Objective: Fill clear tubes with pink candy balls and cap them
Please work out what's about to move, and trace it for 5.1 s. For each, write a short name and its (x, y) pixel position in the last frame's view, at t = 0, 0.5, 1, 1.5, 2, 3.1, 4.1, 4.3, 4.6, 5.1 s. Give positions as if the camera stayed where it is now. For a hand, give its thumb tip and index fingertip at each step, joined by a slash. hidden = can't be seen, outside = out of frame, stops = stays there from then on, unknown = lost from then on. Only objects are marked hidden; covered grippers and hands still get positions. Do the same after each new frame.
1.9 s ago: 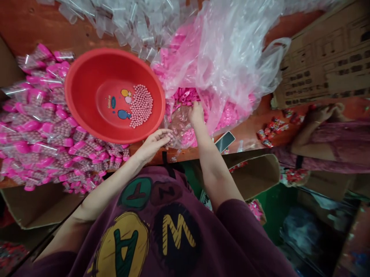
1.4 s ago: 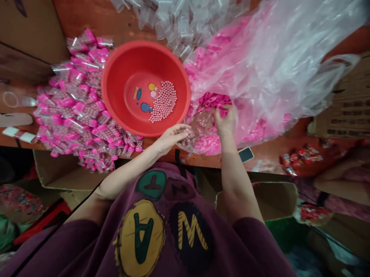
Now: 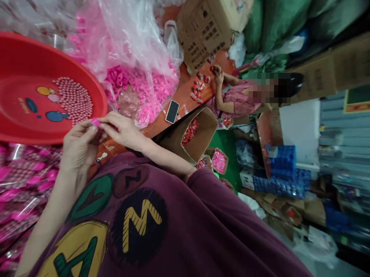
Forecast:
clear tube of pink candy balls: (94, 129) (105, 124) (101, 123) (102, 127) (104, 126) (104, 124) (98, 125) (95, 128) (112, 130) (122, 134)
pink tube cap: (96, 122) (105, 118) (98, 118) (101, 121) (101, 120) (106, 117) (101, 119) (100, 122) (108, 123) (120, 129)
left hand: (100, 126)/(95, 122) (108, 123)/(104, 118) (107, 120)/(102, 118) (105, 122)/(105, 121) (104, 116)/(102, 120) (107, 118)/(105, 119) (106, 122)/(103, 117) (105, 123)/(97, 116) (110, 122)/(107, 119) (122, 130)/(122, 129)
right hand: (97, 125)/(92, 127) (108, 120)/(103, 117) (102, 122)/(97, 120) (109, 125)/(101, 123) (111, 125)/(97, 116) (109, 118)/(107, 111) (107, 120)/(102, 116) (106, 123)/(99, 117) (110, 137)/(106, 119) (120, 143)/(119, 128)

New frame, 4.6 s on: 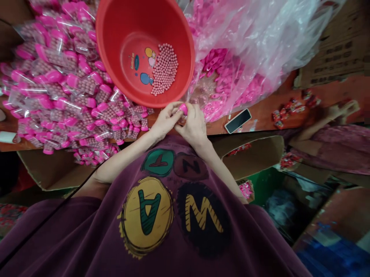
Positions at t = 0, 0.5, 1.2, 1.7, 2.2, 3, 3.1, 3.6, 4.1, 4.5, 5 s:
clear tube of pink candy balls: hidden hidden hidden (207, 85) (206, 78) (181, 96) (181, 97) (176, 100) (177, 97) (178, 100) (177, 101)
pink tube cap: hidden hidden hidden hidden (232, 64) (181, 85) (180, 86) (177, 91) (178, 87) (182, 93) (181, 93)
left hand: (187, 110)/(183, 105) (183, 117)/(182, 116) (198, 98)/(205, 92) (204, 93)/(206, 95) (210, 83)/(212, 75) (185, 90)/(185, 94) (182, 90)/(183, 94) (178, 94)/(180, 94) (178, 88)/(179, 95) (178, 92)/(180, 96) (180, 94)/(181, 100)
right hand: (174, 120)/(182, 103) (174, 127)/(180, 114) (218, 81)/(214, 78) (210, 77)/(208, 74) (233, 64)/(226, 55) (188, 86)/(182, 83) (187, 89)/(180, 85) (185, 96)/(176, 85) (185, 96)/(174, 83) (188, 100)/(181, 88) (185, 99)/(179, 89)

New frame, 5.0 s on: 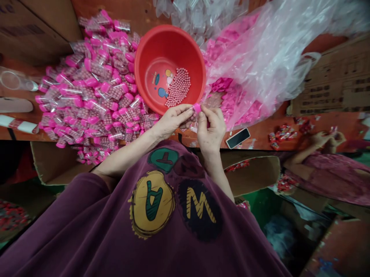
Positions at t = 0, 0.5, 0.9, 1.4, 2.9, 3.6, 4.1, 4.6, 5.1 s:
clear tube of pink candy balls: (194, 114) (188, 114) (193, 118) (186, 127) hidden hidden hidden hidden hidden
pink tube cap: (197, 109) (192, 111) (193, 110) (188, 122) hidden hidden hidden hidden hidden
clear tube of pink candy balls: hidden hidden hidden hidden (205, 120) (194, 110) (188, 116) (192, 118) (193, 116)
left hand: (197, 109)/(196, 114) (194, 110)/(193, 114) (195, 111)/(192, 116) (190, 121)/(188, 126) (206, 122)/(208, 122) (200, 113)/(199, 109) (195, 119)/(191, 115) (199, 120)/(196, 116) (200, 118)/(198, 114)
right hand: (201, 113)/(195, 105) (197, 117)/(195, 103) (181, 119)/(190, 106) (177, 129)/(185, 122) (218, 112)/(216, 111) (215, 117)/(215, 112) (217, 101)/(213, 99) (230, 100)/(228, 98) (224, 99)/(225, 96)

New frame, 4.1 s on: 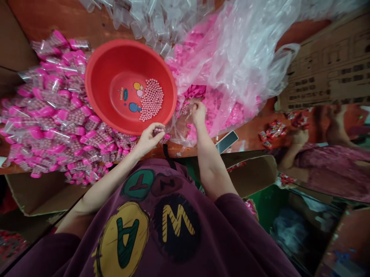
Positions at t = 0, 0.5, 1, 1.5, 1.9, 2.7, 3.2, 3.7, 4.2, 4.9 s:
clear tube of pink candy balls: (158, 131) (164, 132) (165, 130) (162, 122) (165, 121) (152, 129) (153, 133) stops
pink tube cap: hidden hidden hidden hidden (181, 112) (152, 124) (153, 127) (153, 128) (149, 130) (151, 128)
left hand: (166, 134)/(163, 129) (170, 134)/(168, 129) (172, 132)/(170, 127) (167, 124)/(161, 119) (168, 124)/(167, 117) (153, 128)/(157, 124) (153, 129)/(156, 128) (154, 131)/(155, 130) (151, 129)/(150, 131) (151, 127)/(150, 133)
right hand: (195, 106)/(192, 104) (209, 104)/(208, 102) (203, 103)/(205, 99) (212, 95)/(204, 95) (179, 118)/(181, 106) (157, 128)/(152, 120) (157, 132)/(151, 124) (157, 133)/(152, 126) (155, 135)/(148, 127) (148, 138)/(152, 125)

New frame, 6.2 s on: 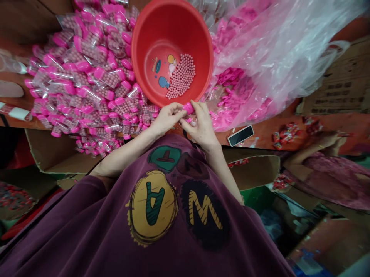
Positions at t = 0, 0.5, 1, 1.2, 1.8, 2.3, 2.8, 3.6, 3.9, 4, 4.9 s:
clear tube of pink candy balls: (186, 115) (183, 117) (170, 114) (166, 93) (170, 90) (169, 101) (148, 63) outside stops
pink tube cap: (188, 109) (184, 110) (170, 106) (164, 82) (171, 79) (168, 89) (149, 51) outside stops
clear tube of pink candy balls: hidden hidden hidden hidden hidden hidden hidden (211, 96) (209, 102) (206, 105) (209, 94)
left hand: (191, 110)/(186, 110) (185, 111)/(183, 112) (169, 97)/(167, 101) (160, 77)/(158, 78) (162, 77)/(166, 81) (163, 76)/(167, 94) unknown
right hand: (179, 118)/(185, 102) (178, 123)/(181, 104) (163, 111)/(163, 98) (155, 94)/(153, 71) (158, 95)/(161, 58) (155, 98)/(158, 78) (195, 119)/(194, 123) (206, 97)/(214, 91) (206, 100)/(210, 95) (204, 106)/(208, 99) (226, 90)/(224, 85)

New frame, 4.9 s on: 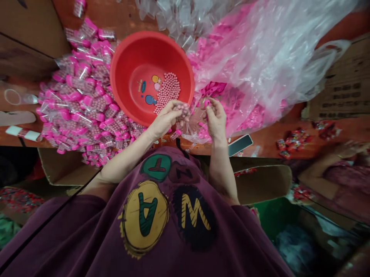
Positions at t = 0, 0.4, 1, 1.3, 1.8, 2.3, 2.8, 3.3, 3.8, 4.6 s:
clear tube of pink candy balls: (184, 112) (168, 108) (142, 114) (143, 113) (145, 114) (144, 116) (151, 118) (150, 122) hidden hidden
pink tube cap: (206, 103) (178, 95) (156, 95) (140, 104) (140, 108) (142, 109) (152, 112) (150, 116) hidden hidden
left hand: (182, 110)/(183, 105) (162, 101)/(173, 101) (140, 109)/(145, 106) (142, 107)/(143, 106) (144, 108)/(144, 110) (143, 106)/(145, 109) (152, 111)/(152, 114) (152, 115)/(152, 119) (88, 88)/(83, 80) (171, 137)/(177, 134)
right hand: (206, 104)/(206, 98) (180, 97)/(178, 89) (154, 99)/(154, 94) (139, 104)/(141, 100) (142, 107)/(142, 105) (147, 116)/(141, 102) (145, 128)/(147, 101) (150, 127)/(150, 112) (167, 127)/(165, 126) (179, 133)/(178, 132)

